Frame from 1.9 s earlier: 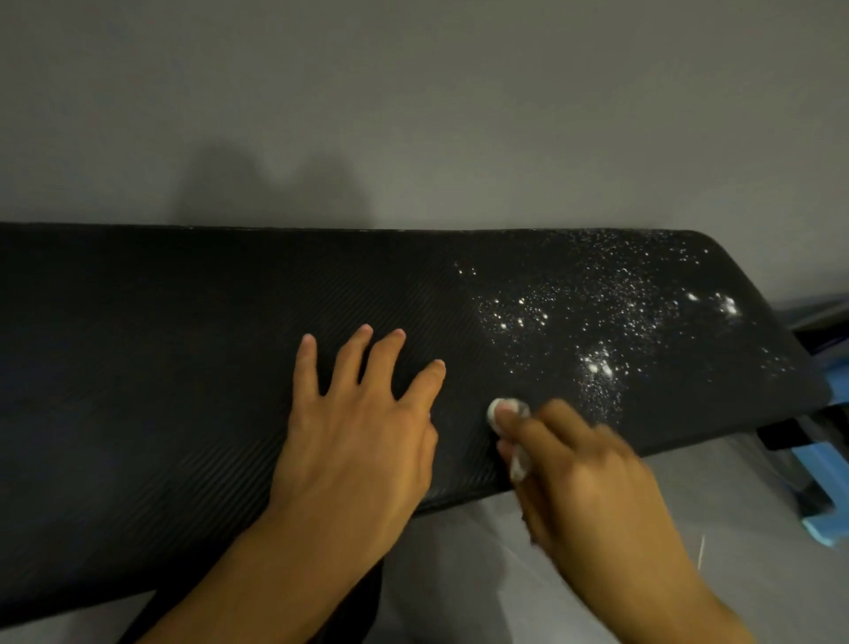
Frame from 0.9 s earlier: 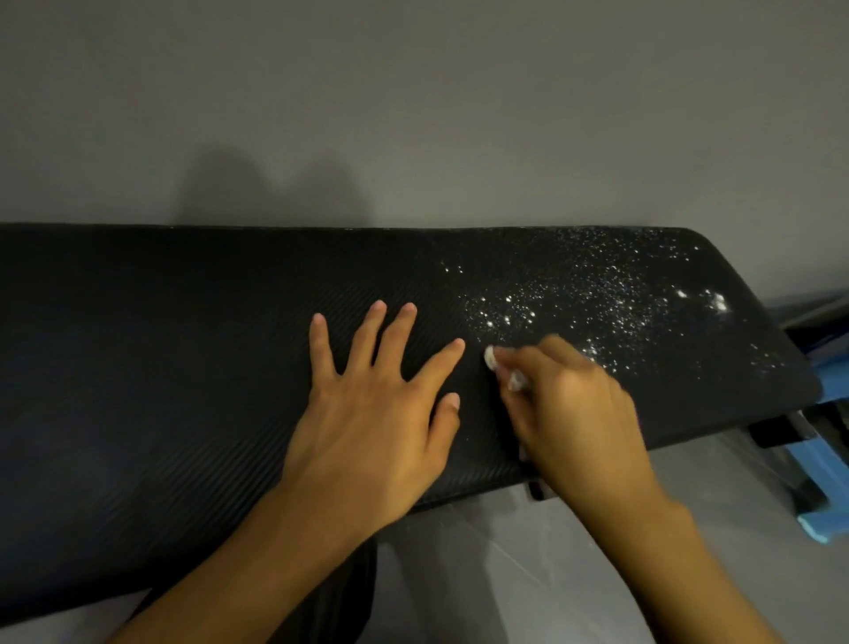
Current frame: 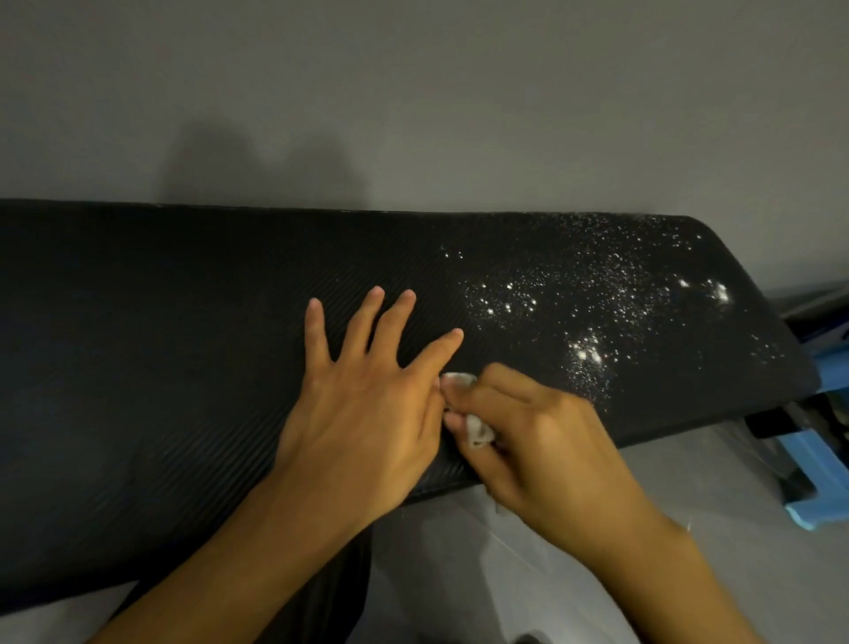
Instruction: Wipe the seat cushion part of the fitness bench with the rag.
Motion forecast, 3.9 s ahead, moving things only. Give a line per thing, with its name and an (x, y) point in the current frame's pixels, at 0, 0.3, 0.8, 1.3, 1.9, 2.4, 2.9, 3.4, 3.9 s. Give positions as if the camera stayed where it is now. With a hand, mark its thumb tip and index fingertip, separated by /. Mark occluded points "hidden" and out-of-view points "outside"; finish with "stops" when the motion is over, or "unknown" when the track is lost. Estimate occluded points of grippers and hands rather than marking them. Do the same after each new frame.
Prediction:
small white rag: (467, 402) (497, 329) (481, 287) (471, 317) (450, 246) (422, 210) (416, 276) (458, 383) (517, 427)
left hand: (435, 381)/(445, 335) (431, 380)/(445, 334) (432, 381)/(445, 336) (434, 381)/(435, 334) (436, 384)/(435, 337) (434, 386)/(428, 342) (407, 384)/(408, 358) (411, 392)/(415, 368) (443, 415)/(447, 370)
right hand: (453, 418)/(437, 397) (483, 328)/(479, 314) (476, 290)/(472, 269) (459, 325)/(452, 303) (448, 245)/(447, 229) (428, 216)/(430, 205) (412, 283)/(408, 270) (461, 418)/(450, 372) (520, 486)/(509, 411)

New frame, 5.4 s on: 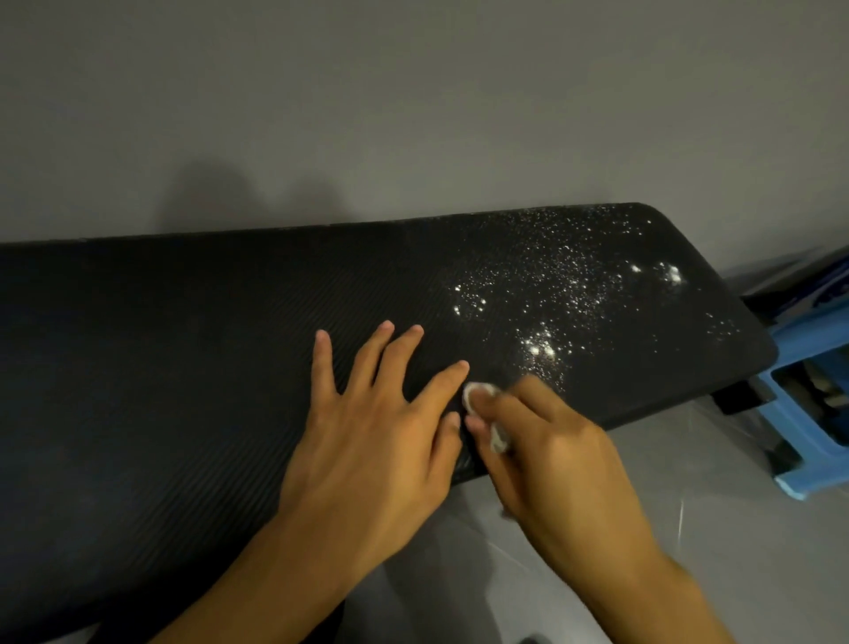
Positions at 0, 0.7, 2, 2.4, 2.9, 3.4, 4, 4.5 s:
small white rag: (484, 406) (474, 328) (454, 276) (455, 274) (450, 272) (427, 244) (410, 289) (463, 404)
left hand: (448, 417)/(451, 370) (449, 421)/(439, 363) (443, 422)/(421, 366) (442, 424)/(420, 368) (441, 424)/(421, 367) (443, 425)/(423, 370) (419, 412)/(416, 373) (432, 415)/(431, 380)
right hand: (476, 417)/(469, 396) (466, 327)/(467, 317) (443, 275)/(447, 276) (443, 266)/(452, 271) (441, 267)/(446, 270) (416, 238)/(419, 236) (403, 289)/(408, 295) (461, 421)/(449, 398)

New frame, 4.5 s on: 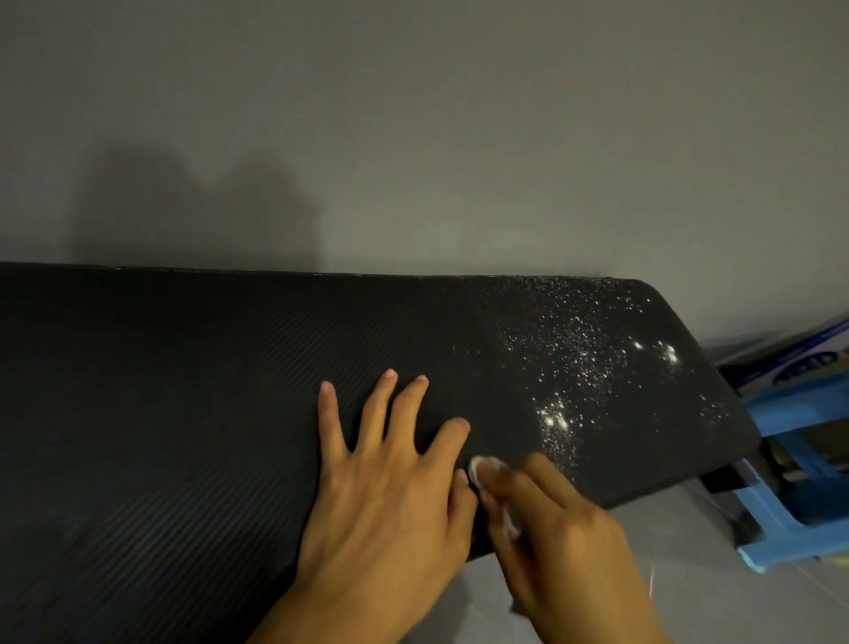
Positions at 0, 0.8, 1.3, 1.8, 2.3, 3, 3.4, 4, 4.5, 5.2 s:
small white rag: (490, 478) (517, 486) (556, 515) (562, 467) (561, 429) (581, 457) (573, 439) (560, 383) (539, 388) (521, 370)
left hand: (456, 485)/(452, 444) (478, 486)/(484, 440) (505, 463)/(506, 415) (513, 468)/(518, 415) (540, 473)/(537, 405) (534, 472)/(525, 401) (541, 469)/(533, 391) (528, 466)/(510, 400) (526, 463)/(499, 392) (517, 450)/(484, 383)
right hand: (488, 497)/(474, 469) (515, 500)/(501, 474) (550, 525)/(539, 509) (557, 469)/(546, 457) (558, 432)/(548, 419) (574, 473)/(559, 450) (572, 451)/(552, 428) (557, 385)/(547, 368) (536, 402)/(525, 384) (520, 372)/(506, 354)

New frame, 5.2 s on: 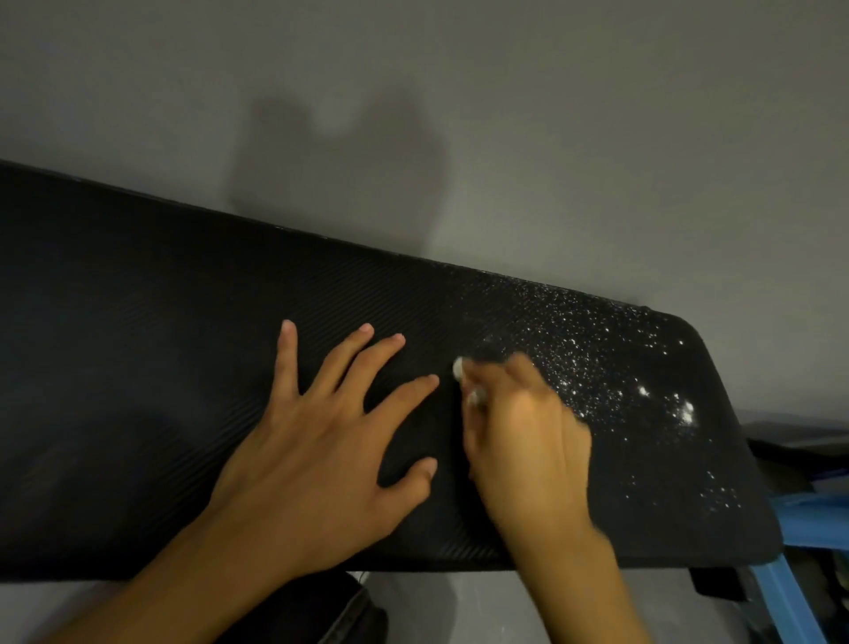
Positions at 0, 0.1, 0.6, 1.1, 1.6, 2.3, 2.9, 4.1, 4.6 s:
small white rag: (467, 380) (469, 324) (448, 266) (401, 317) (423, 452) (533, 462) (532, 501) (504, 420) (503, 382)
left hand: (427, 468)/(424, 384) (426, 465)/(417, 382) (420, 455)/(401, 372) (399, 438)/(381, 346) (385, 426)/(399, 357) (468, 462)/(474, 404) (490, 455)/(501, 391) (486, 456)/(476, 380) (488, 457)/(473, 379)
right hand: (463, 382)/(457, 358) (470, 322)/(468, 309) (453, 267)/(449, 258) (403, 317)/(389, 304) (416, 471)/(403, 440) (529, 464)/(525, 436) (524, 512)/(513, 483) (495, 422)/(491, 406) (496, 377)/(492, 379)

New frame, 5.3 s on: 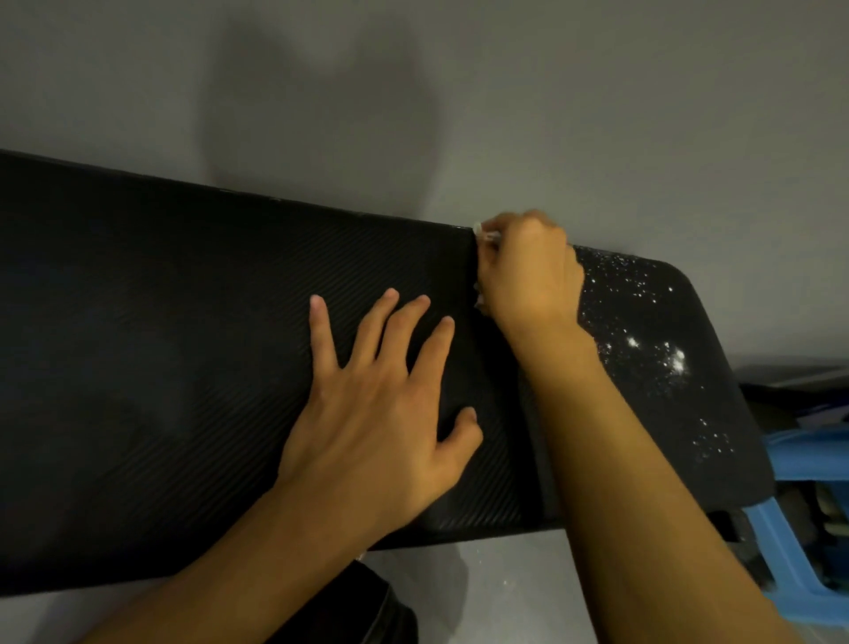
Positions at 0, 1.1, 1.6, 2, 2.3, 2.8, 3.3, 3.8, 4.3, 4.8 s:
small white rag: (484, 235) (542, 432) (538, 430) (541, 379) (562, 346) (553, 345) (546, 334) (533, 347) (526, 348) (510, 291)
left hand: (467, 412)/(438, 329) (485, 439)/(494, 384) (496, 446)/(501, 373) (494, 441)/(500, 372) (494, 436)/(499, 371) (491, 433)/(498, 371) (490, 432)/(497, 374) (491, 432)/(499, 372) (489, 431)/(483, 357) (488, 430)/(475, 353)
right hand: (485, 237)/(488, 225) (531, 442)/(523, 415) (529, 440)/(519, 414) (532, 382)/(526, 363) (554, 340)/(553, 339) (548, 339)/(543, 336) (538, 330)/(538, 337) (524, 340)/(528, 360) (515, 339)/(517, 352) (504, 284)/(507, 292)

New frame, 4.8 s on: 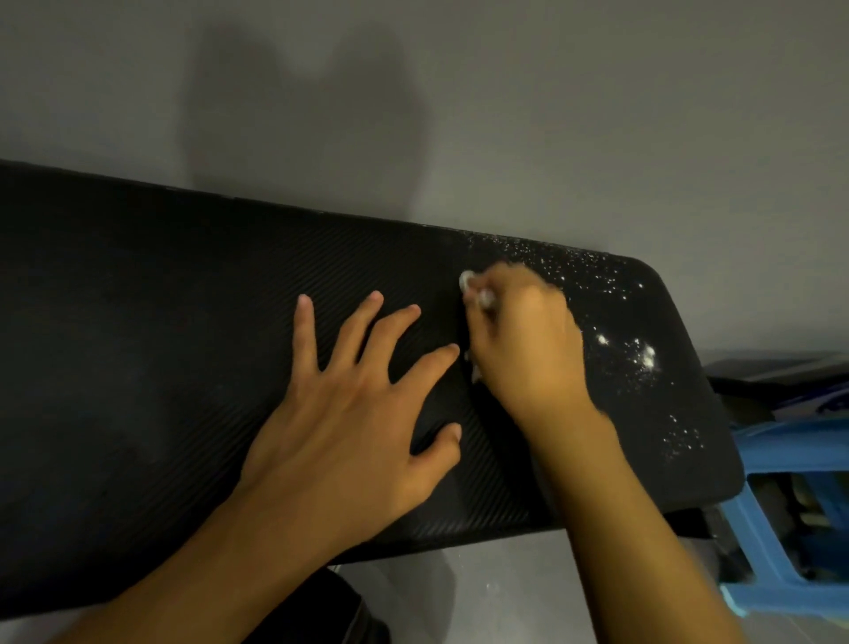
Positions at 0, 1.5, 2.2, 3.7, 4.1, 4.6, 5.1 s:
small white rag: (475, 289) (514, 492) (552, 361) (527, 294) (530, 289) (519, 244) (502, 230)
left hand: (452, 434)/(440, 354) (441, 453)/(447, 403) (515, 419)/(529, 349) (516, 416)/(515, 363) (516, 416)/(516, 361) (520, 415)/(519, 355) (520, 412)/(516, 351)
right hand: (469, 282)/(473, 291) (502, 502)/(495, 488) (547, 351)/(543, 353) (521, 291)/(517, 289) (527, 284)/(522, 279) (513, 242)/(515, 239) (498, 228)/(497, 223)

